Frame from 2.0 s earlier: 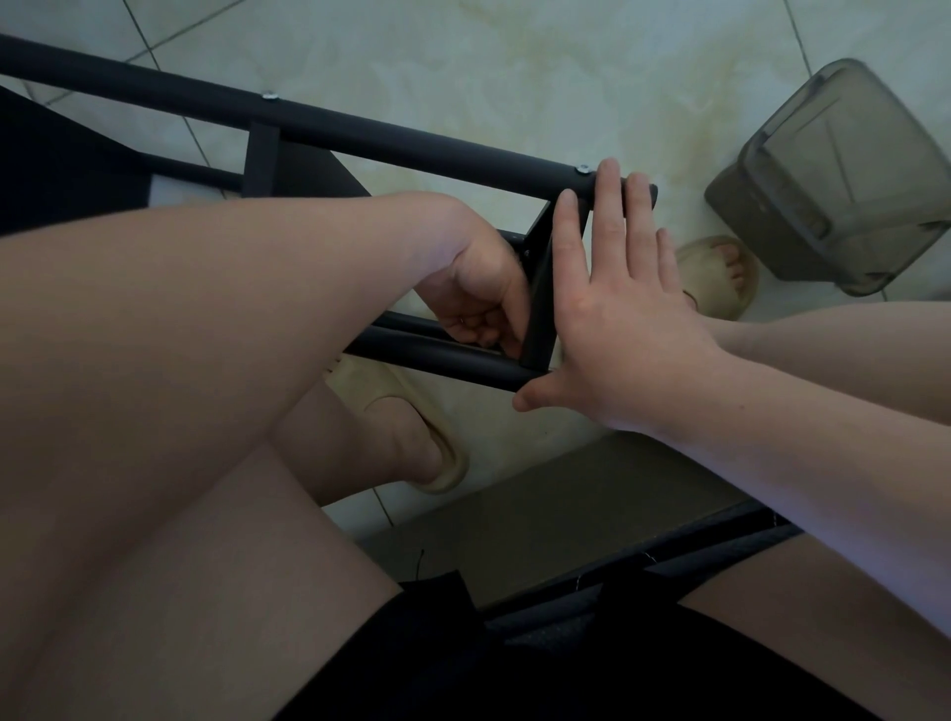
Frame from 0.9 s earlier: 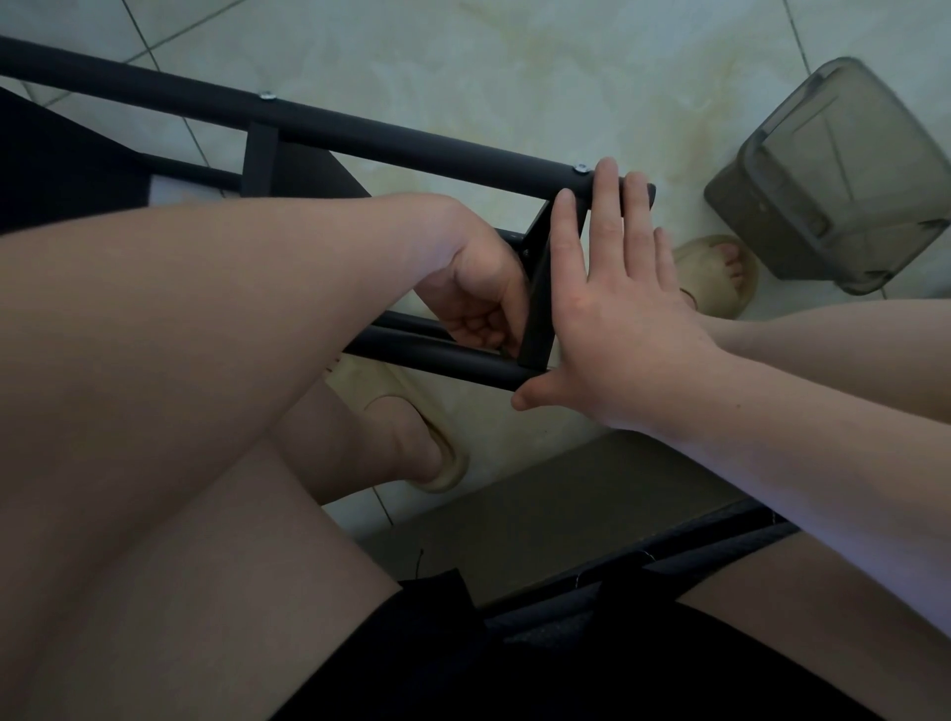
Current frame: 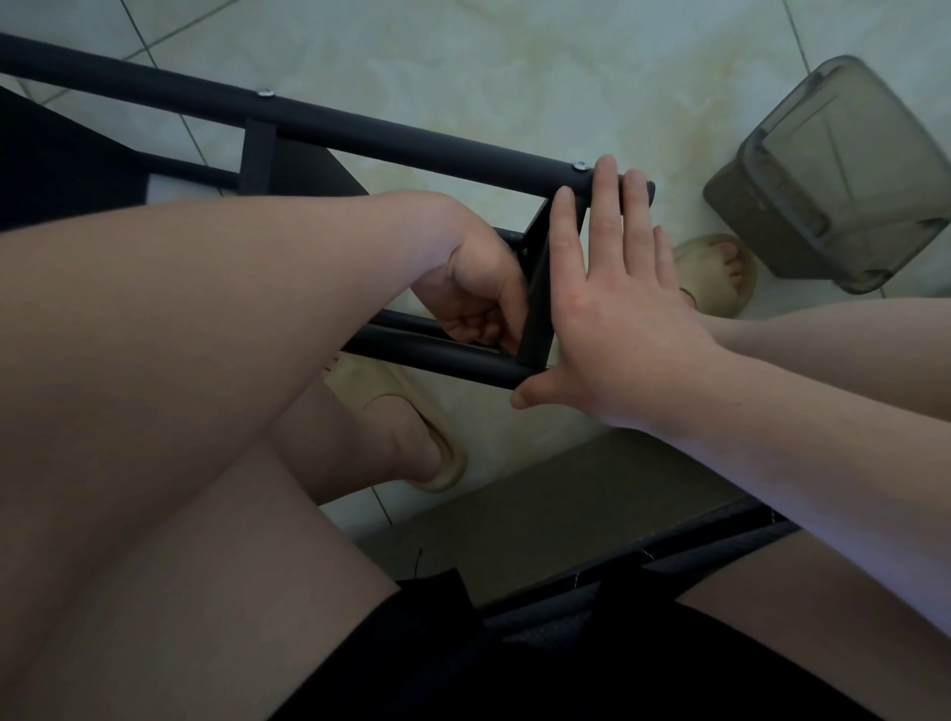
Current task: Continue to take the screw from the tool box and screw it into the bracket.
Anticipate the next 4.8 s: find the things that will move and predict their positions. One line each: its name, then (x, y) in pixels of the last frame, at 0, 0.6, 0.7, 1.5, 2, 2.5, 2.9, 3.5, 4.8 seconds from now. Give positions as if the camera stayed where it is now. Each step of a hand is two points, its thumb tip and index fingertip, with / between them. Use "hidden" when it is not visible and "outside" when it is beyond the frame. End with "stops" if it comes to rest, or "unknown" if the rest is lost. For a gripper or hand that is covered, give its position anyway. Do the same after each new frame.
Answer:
black metal shelf rack: (276, 171) (276, 172) (277, 172) (275, 172) (276, 169) (275, 171) (276, 172) (270, 121) (319, 119)
left hand: (517, 347)/(527, 346) (517, 349)/(524, 349) (516, 348)/(524, 350) (518, 347)/(523, 350) (524, 344)/(526, 350) (513, 348)/(524, 350) (520, 351)/(520, 356) (499, 240)/(488, 258) outside
right hand: (495, 397)/(567, 176) (495, 397)/(567, 178) (494, 396)/(566, 177) (492, 397)/(566, 177) (493, 397)/(567, 177) (493, 395)/(565, 179) (494, 394)/(567, 178) (522, 313)/(559, 76) outside

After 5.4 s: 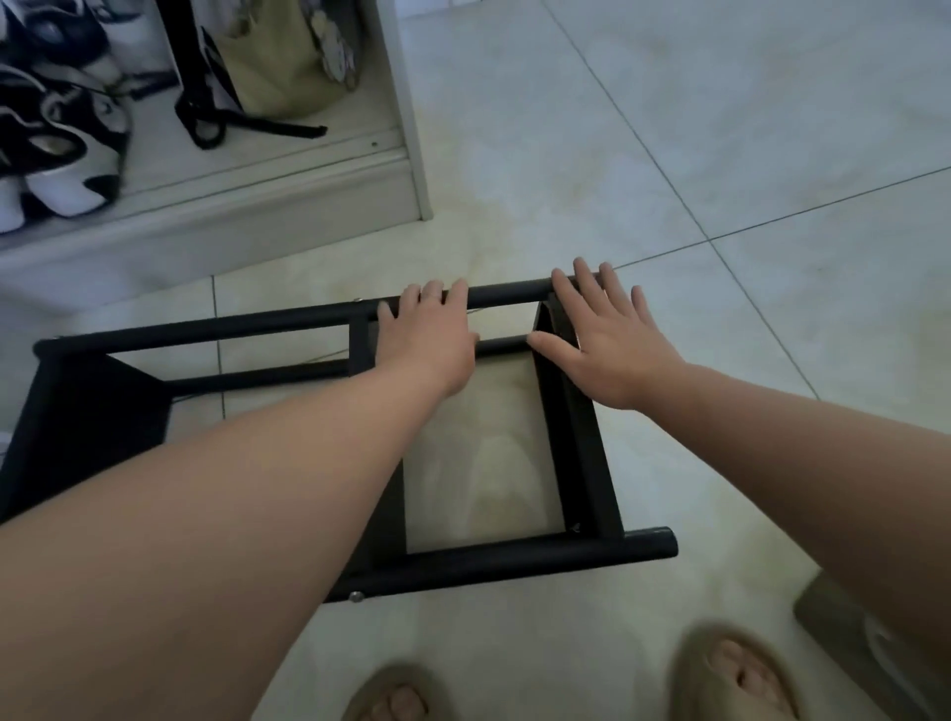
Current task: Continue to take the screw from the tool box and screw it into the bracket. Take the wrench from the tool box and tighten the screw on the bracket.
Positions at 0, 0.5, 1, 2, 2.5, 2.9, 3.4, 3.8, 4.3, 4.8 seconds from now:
black metal shelf rack: (364, 446) (372, 389) (372, 389) (372, 389) (372, 389) (372, 389) (361, 417) (372, 418) (378, 427) (380, 431)
long silver screw: hidden hidden hidden hidden outside (722, 550) (639, 505) (647, 577) (633, 579) (621, 566)
left hand: (470, 328)/(459, 290) (801, 536)/(759, 429) (913, 637)/(861, 560) (912, 636)/(852, 577) outside/(739, 707) (570, 536)/(559, 537) (575, 479)/(556, 512) (606, 510)/(586, 534) stops
right hand: (534, 331)/(558, 267) outside outside/(942, 610) outside outside (748, 539)/(720, 556) (652, 521)/(657, 523) (660, 601)/(666, 597) (647, 609)/(652, 605) (620, 583)/(626, 584)

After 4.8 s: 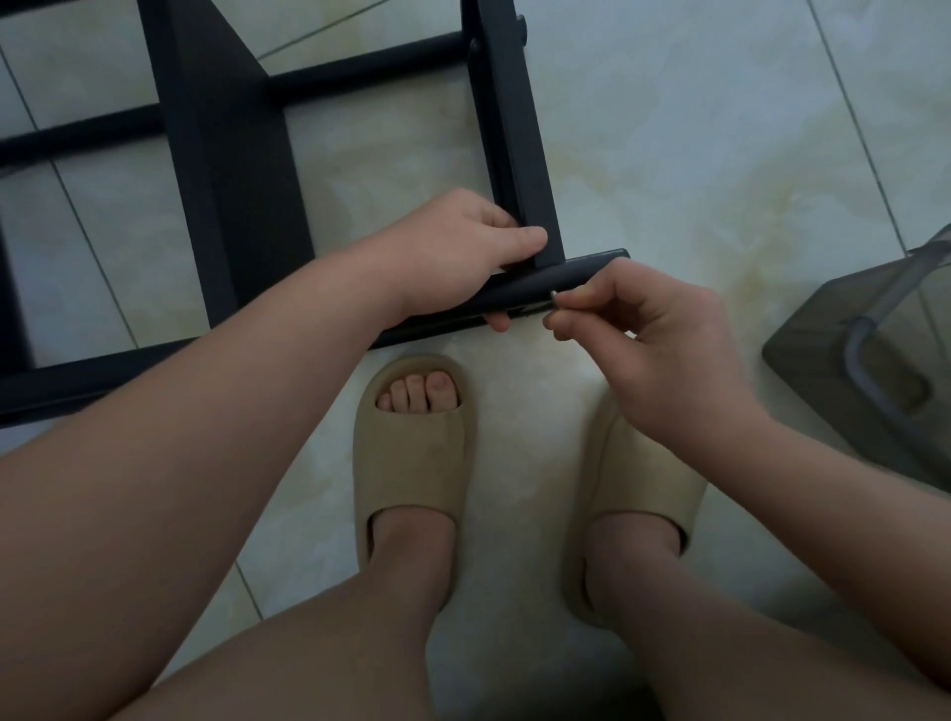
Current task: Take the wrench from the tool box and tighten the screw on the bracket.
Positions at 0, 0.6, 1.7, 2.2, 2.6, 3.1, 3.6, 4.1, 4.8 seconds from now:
black metal shelf rack: (235, 164) (231, 164) (576, 66) (576, 66) (576, 66) (576, 66) (576, 66) (576, 66) (239, 172)
long silver screw: (554, 297) (546, 299) hidden hidden hidden hidden hidden (552, 282) (537, 393)
left hand: (543, 234)/(527, 277) (542, 235)/(515, 263) outside/(905, 256) (858, 328)/(845, 323) (843, 322)/(833, 317) (880, 292)/(819, 290) (787, 81)/(830, 208) (458, 194)/(503, 183) (501, 338)/(544, 341)
right hand: (553, 318)/(559, 316) (547, 287)/(594, 297) outside (897, 434)/(899, 412) (866, 434)/(859, 419) (900, 371)/(912, 362) (922, 159)/(922, 132) (554, 271)/(566, 232) (522, 405)/(566, 345)

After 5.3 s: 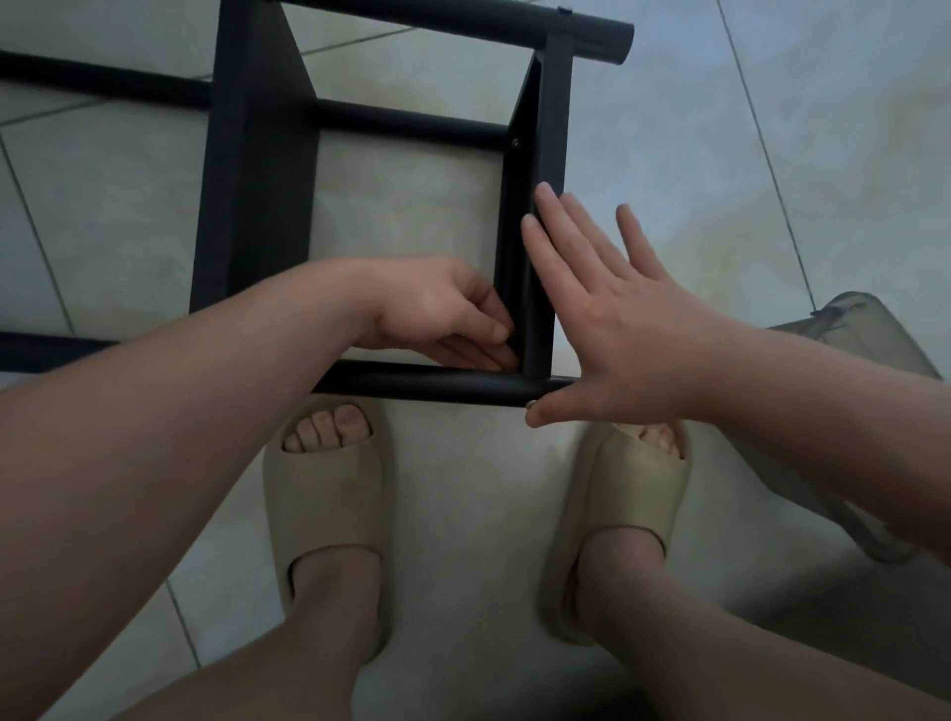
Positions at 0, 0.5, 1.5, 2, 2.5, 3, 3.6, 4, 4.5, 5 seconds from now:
black metal shelf rack: (259, 178) (264, 169) stops
left hand: (503, 335)/(511, 341) (497, 312)/(514, 307) (511, 364)/(530, 369) (519, 364)/(529, 367) (516, 365)/(527, 366) stops

